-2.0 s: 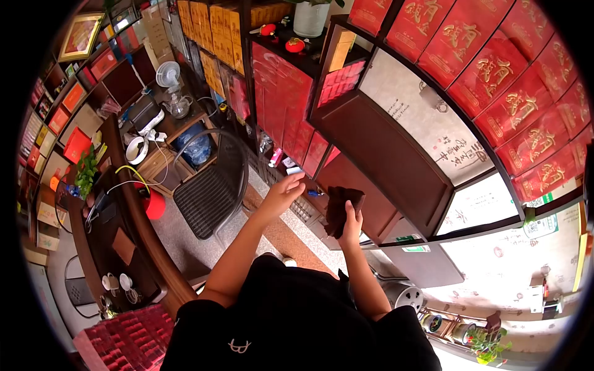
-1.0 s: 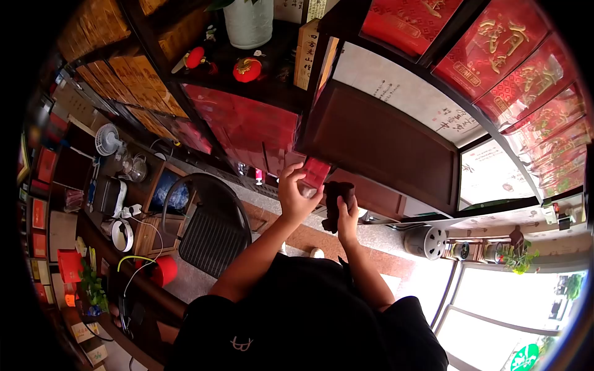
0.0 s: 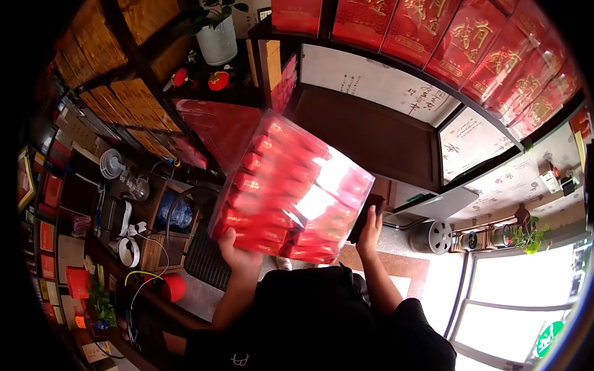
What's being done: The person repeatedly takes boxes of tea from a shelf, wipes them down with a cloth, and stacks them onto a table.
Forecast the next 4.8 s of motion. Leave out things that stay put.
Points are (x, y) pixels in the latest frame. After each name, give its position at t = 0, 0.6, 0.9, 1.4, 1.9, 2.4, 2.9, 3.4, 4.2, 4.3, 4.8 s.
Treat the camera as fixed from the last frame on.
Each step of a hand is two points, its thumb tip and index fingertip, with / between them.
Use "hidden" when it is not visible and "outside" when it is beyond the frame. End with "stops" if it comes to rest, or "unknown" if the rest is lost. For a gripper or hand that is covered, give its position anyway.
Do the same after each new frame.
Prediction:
dark brown cloth: (367, 215) (410, 224) (431, 195) (407, 170) (409, 154) (416, 184) (380, 220) (426, 197) (436, 212) (432, 205) (473, 184)
clear box of red tea packets: (291, 190) (355, 177) (364, 186) (364, 191) (363, 194) (365, 181) (383, 179) (367, 174) (363, 187) (363, 197) (381, 173)
left hand: (226, 231)/(232, 202) (293, 216)/(300, 192) (329, 211)/(339, 200) (336, 214)/(338, 201) (336, 213)/(340, 200) (338, 207)/(343, 195) (361, 192)/(381, 200) (342, 185)/(359, 183) (325, 214)/(333, 199) (325, 227)/(332, 206) (340, 211)/(343, 194)
right hand: (373, 206)/(376, 197) (420, 206)/(418, 197) (407, 201)/(415, 179) (401, 171)/(412, 154) (400, 153)/(411, 137) (401, 189)/(413, 171) (362, 245)/(365, 222) (398, 213)/(405, 193) (447, 200)/(435, 198) (444, 197)/(434, 196) (488, 180)/(485, 169)

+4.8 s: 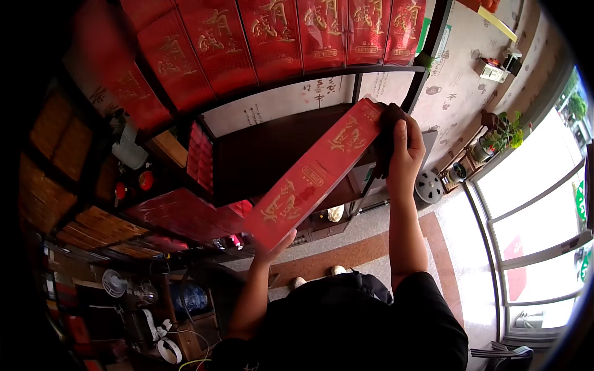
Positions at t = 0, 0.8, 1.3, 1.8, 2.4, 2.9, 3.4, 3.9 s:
dark brown cloth: (388, 137) (347, 148) (288, 186) (370, 123) (322, 165) (396, 156) (371, 179) (292, 215)
clear box of red tea packets: (314, 176) (313, 176) (319, 162) (315, 169) (322, 160) (332, 180) (314, 190) (306, 181)
left hand: (293, 231)/(286, 215) (294, 216)/(278, 196) (289, 209)/(272, 186) (296, 210)/(281, 193) (298, 209)/(271, 180) (302, 214)/(285, 187) (299, 243)/(288, 216) (260, 230)/(285, 213)
right hand: (399, 124)/(393, 115) (341, 148)/(347, 137) (250, 236)/(248, 213) (370, 127)/(372, 119) (289, 198)/(292, 171) (413, 130)/(399, 127) (377, 167)/(376, 165) (289, 243)/(276, 217)

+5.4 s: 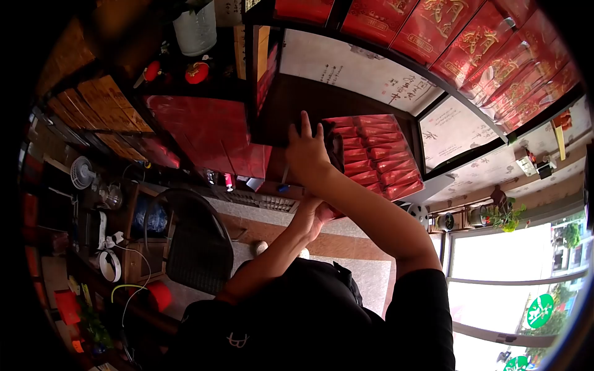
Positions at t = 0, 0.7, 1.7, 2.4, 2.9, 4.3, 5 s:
dark brown cloth: (320, 148) (358, 208) (341, 172) (397, 188) (347, 216) (405, 208) (395, 200)
clear box of red tea packets: (367, 162) (361, 161) (358, 168) (360, 169) (367, 169) (361, 192) (365, 214)
left hand: (327, 192)/(331, 179) (302, 175)/(330, 170) (310, 192)/(324, 186) (326, 196)/(325, 187) (330, 196)/(344, 198) (330, 230)/(325, 195) (340, 248)/(338, 213)
right hand: (297, 157)/(297, 146) (355, 215)/(345, 204) (333, 196)/(325, 175) (383, 203)/(387, 185) (332, 239)/(334, 221) (421, 191)/(416, 189) (375, 214)/(383, 198)

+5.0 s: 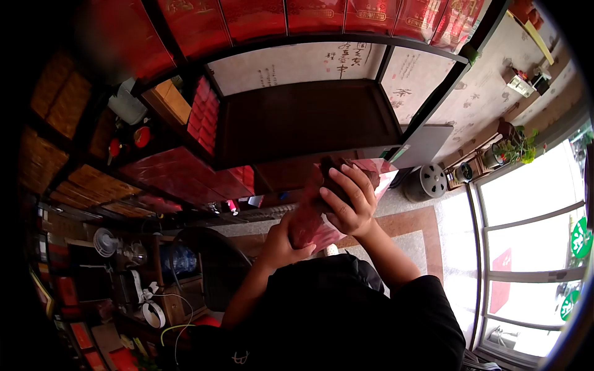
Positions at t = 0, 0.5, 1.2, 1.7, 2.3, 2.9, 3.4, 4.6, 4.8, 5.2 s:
dark brown cloth: (342, 184) (339, 178) (361, 176) (321, 187) (325, 177) (303, 214) (322, 188) (277, 194) (288, 219) (352, 192)
clear box of red tea packets: (332, 204) (324, 205) (321, 209) (321, 190) (315, 166) (321, 164) (318, 164) (322, 169) (320, 169) (316, 170)
left hand: (316, 246)/(304, 211) (314, 243)/(302, 221) (308, 253)/(293, 226) (287, 237)/(277, 209) (272, 213)/(277, 195) (247, 210)/(272, 192) (263, 203)/(282, 196) (243, 210)/(271, 194) (255, 210)/(280, 202) (280, 211)/(280, 189)
right hand: (326, 205)/(323, 187) (314, 202)/(312, 185) (367, 170)/(363, 161) (290, 223)/(287, 191) (283, 185)/(284, 162) (265, 233)/(259, 210) (330, 154)/(335, 129) (276, 214)/(269, 188) (294, 249)/(277, 239) (346, 214)/(349, 200)

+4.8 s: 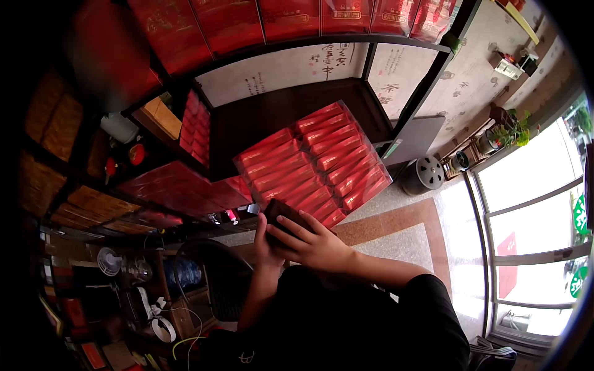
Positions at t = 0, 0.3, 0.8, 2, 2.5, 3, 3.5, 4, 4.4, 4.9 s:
dark brown cloth: (286, 224) (346, 192) (366, 188) (352, 260) (287, 203) (265, 199) (266, 187) (241, 211) (277, 154) (311, 362)
clear box of red tea packets: (313, 172) (307, 172) (312, 171) (302, 179) (314, 167) (313, 170) (316, 175) (303, 210) (262, 242) (246, 317)
left hand: (253, 218)/(276, 208) (276, 217)/(275, 196) (309, 236)/(288, 207) (265, 279)/(304, 208) (255, 206)/(288, 187) (243, 212)/(268, 194) (282, 223)/(274, 200) (266, 277)/(246, 240) (289, 299)/(247, 280) (313, 368)/(290, 357)
right hand: (294, 253)/(277, 245) (343, 215)/(344, 200) (368, 209)/(378, 182) (356, 272)/(356, 289) (296, 231)/(288, 196) (267, 211)/(262, 178) (267, 209)/(258, 180) (237, 231)/(247, 204) (286, 174)/(287, 134) (332, 358)/(306, 356)

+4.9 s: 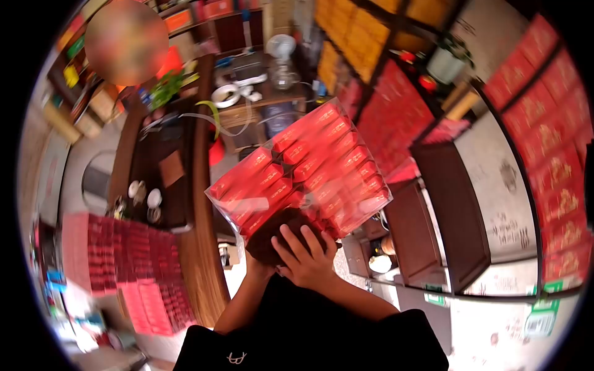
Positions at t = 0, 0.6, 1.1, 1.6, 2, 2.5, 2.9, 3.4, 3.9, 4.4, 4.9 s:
dark brown cloth: (278, 237) (197, 288) (139, 333) (166, 305) (171, 292) (252, 221) (389, 234) (401, 183) (415, 133) (416, 135) (407, 138)
clear box of red tea packets: (299, 176) (156, 243) (145, 342) (143, 315) (148, 303) (148, 303) (148, 303) hidden hidden hidden hidden
left hand: (258, 239)/(265, 216) (185, 329)/(158, 308) outside (149, 348)/(147, 343) (152, 329)/(149, 329) (153, 264)/(142, 259) (344, 210)/(344, 194) (389, 122)/(386, 113) (389, 72)/(386, 62) (388, 62)/(383, 59) (391, 73)/(387, 70)
right hand: (283, 259)/(289, 232) (181, 287)/(186, 250) (145, 344)/(142, 336) (156, 305)/(157, 299) (158, 282)/(163, 279) (259, 208)/(259, 205) (401, 228)/(402, 224) (400, 179)/(414, 174) (423, 125)/(442, 127) (422, 125)/(435, 126) (411, 132)/(437, 132)

